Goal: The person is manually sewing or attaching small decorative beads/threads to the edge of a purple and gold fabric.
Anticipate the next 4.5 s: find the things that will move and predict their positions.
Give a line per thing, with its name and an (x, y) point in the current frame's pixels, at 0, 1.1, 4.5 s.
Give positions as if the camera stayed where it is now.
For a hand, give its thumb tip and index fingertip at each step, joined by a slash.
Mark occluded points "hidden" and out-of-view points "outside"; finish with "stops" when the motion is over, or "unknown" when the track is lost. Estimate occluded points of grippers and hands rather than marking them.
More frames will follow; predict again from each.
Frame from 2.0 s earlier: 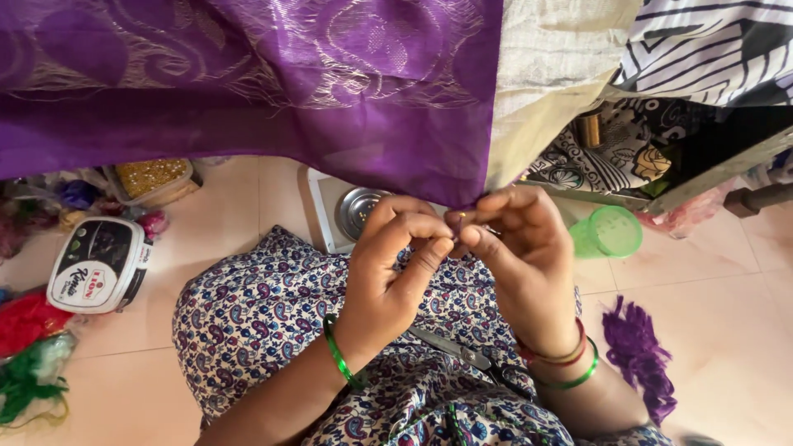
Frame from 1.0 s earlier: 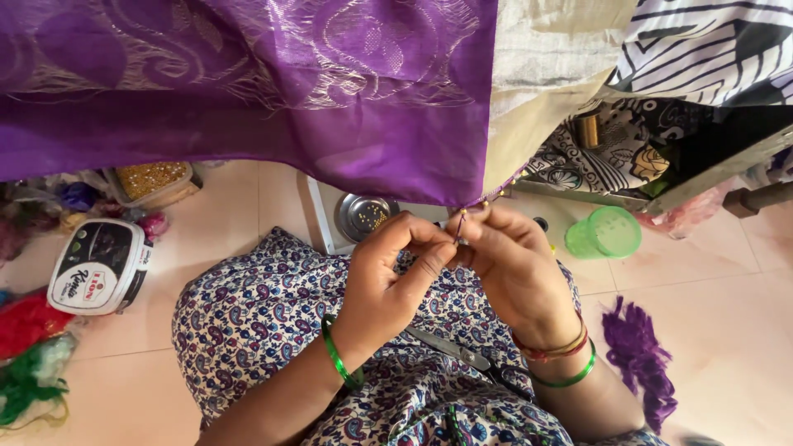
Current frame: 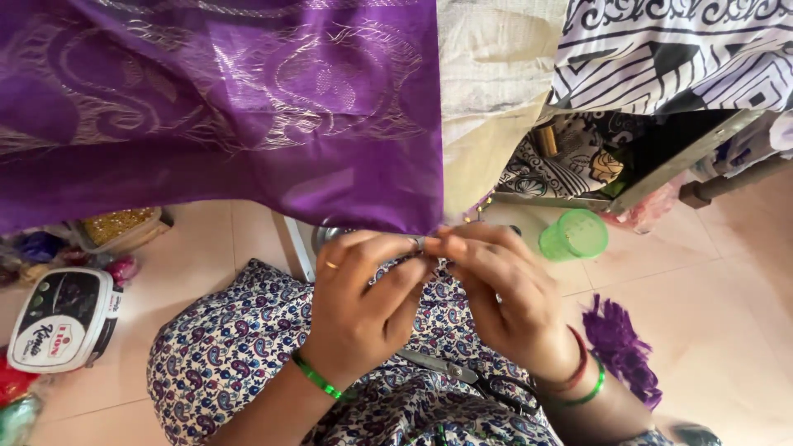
purple and gold fabric: hidden (221, 153) (282, 71)
left hand: (421, 275)/(427, 259) (422, 264)/(414, 260) (409, 188)/(417, 189)
right hand: (459, 258)/(461, 241) (436, 265)/(436, 252) outside

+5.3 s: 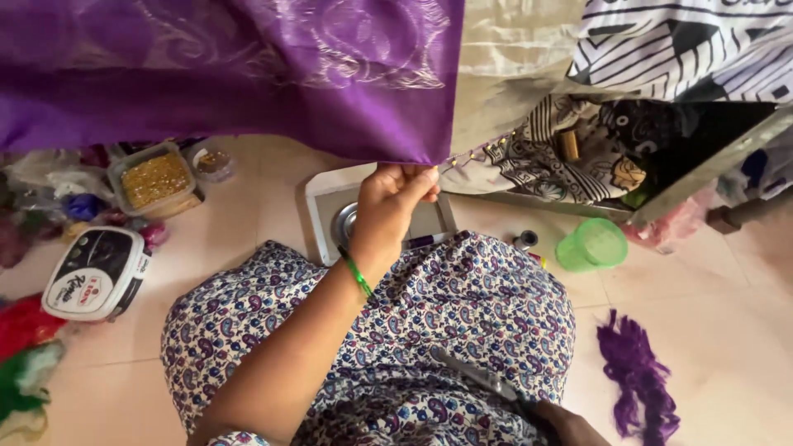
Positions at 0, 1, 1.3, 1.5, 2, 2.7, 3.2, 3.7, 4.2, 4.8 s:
purple and gold fabric: (304, 64) (322, 80) stops
black-handled scissors: (502, 389) (504, 313) (469, 390) (452, 373) stops
left hand: (431, 174)/(433, 177) (400, 187)/(396, 186) (458, 264)/(458, 265) (486, 321)/(491, 320) (87, 421)/(83, 421) (187, 429)/(172, 429) (238, 347)/(231, 338) (356, 375)/(345, 373) (338, 354)/(333, 357) (301, 331)/(305, 328)
right hand: (541, 428)/(529, 400) (511, 357)/(525, 330) (500, 400)/(484, 379) (493, 309)/(476, 300) (441, 328)/(438, 322) (462, 289)/(461, 287) (525, 274)/(525, 263) (436, 325)/(428, 315) (451, 333)/(442, 329) (341, 361)/(324, 320)

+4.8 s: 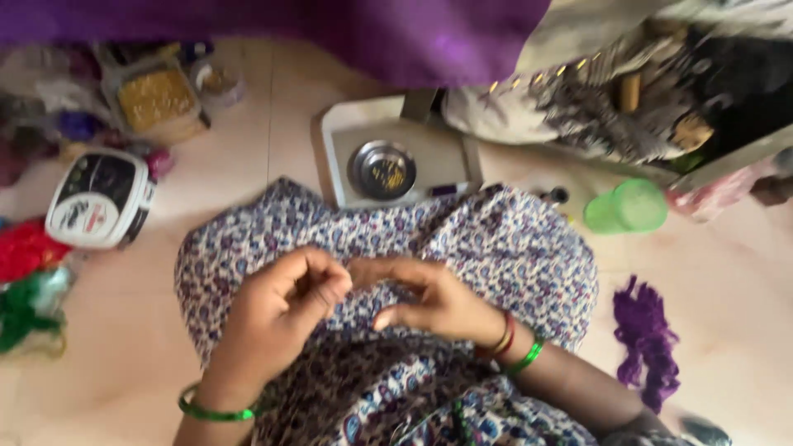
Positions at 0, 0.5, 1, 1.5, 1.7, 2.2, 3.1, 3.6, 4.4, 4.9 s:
needle with purple thread: hidden (463, 260) (530, 239) (511, 272) (508, 267) (496, 267) (447, 260) (442, 268) stops
left hand: (337, 280)/(340, 277) (254, 239)/(254, 241) (321, 230)/(309, 213) (386, 185)/(393, 175) (388, 193)/(390, 183) (387, 189)/(393, 181) (430, 257)/(432, 250) (425, 264)/(427, 256) stops
right hand: (376, 313)/(359, 270) (473, 269)/(469, 265) (534, 240)/(536, 240) (518, 281)/(522, 279) (513, 273)/(518, 273) (503, 274)/(505, 272) (459, 273)/(456, 261) (457, 285)/(452, 273) stops

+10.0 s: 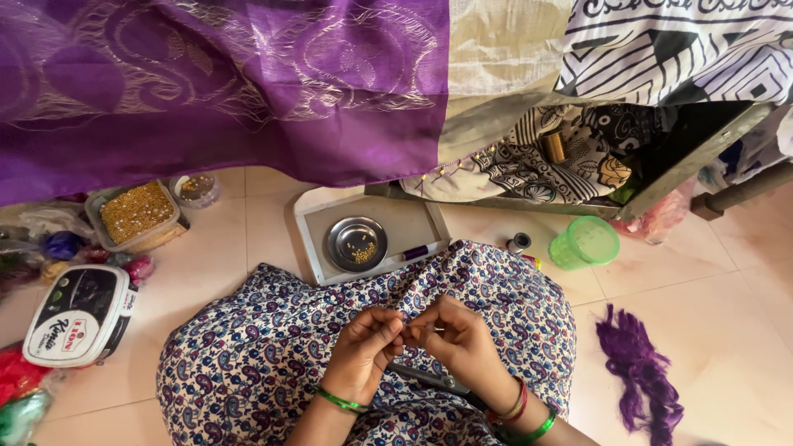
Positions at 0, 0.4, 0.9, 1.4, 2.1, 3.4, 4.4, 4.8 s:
purple and gold fabric: (295, 85) (295, 85) (295, 85) (295, 85) (295, 85) (273, 116) (277, 104) (286, 109)
needle with purple thread: (406, 325) (406, 324) (405, 319) (401, 318) (402, 326) (405, 225) (491, 281) (582, 313)
small gold bead: hidden hidden (400, 316) (397, 315) hidden hidden hidden (413, 200)
left hand: (393, 323)/(395, 317) (393, 324)/(393, 318) (393, 323)/(396, 311) (391, 319)/(394, 309) (390, 321)/(396, 315) (393, 223)/(396, 228) (392, 209)/(398, 211) (408, 206)/(415, 207)
right hand: (420, 333)/(415, 329) (418, 331)/(415, 328) (418, 328)/(415, 324) (415, 326)/(411, 320) (407, 333)/(407, 304) (408, 226)/(405, 221) (495, 289)/(496, 285) (587, 326)/(591, 326)

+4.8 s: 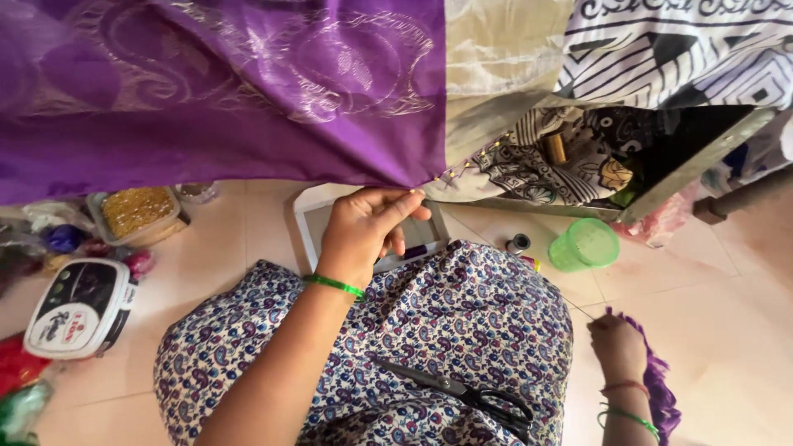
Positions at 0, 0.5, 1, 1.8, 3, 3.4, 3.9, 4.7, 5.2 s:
needle with purple thread: (582, 311) (592, 332) (594, 319) (412, 253) (521, 262) (607, 341) (414, 231) (437, 224) (412, 233)
small gold bead: (419, 192) (420, 192) (406, 194) (402, 262) (399, 254) (408, 218) (414, 219) (433, 215) hidden
left hand: (413, 198)/(420, 199) (409, 198)/(418, 202) (403, 202)/(405, 200) (399, 273)/(398, 264) (392, 261)/(402, 265) (398, 224)/(408, 226) (404, 229)/(416, 234) (427, 242)/(433, 221) (408, 244)/(408, 235)
right hand: (588, 323)/(591, 323) (606, 347)/(611, 344) (598, 323)/(603, 324) (441, 260)/(417, 248) (534, 288)/(525, 277) (628, 347)/(631, 357) (424, 238)/(414, 225) (458, 240)/(447, 222) (429, 236)/(419, 211)

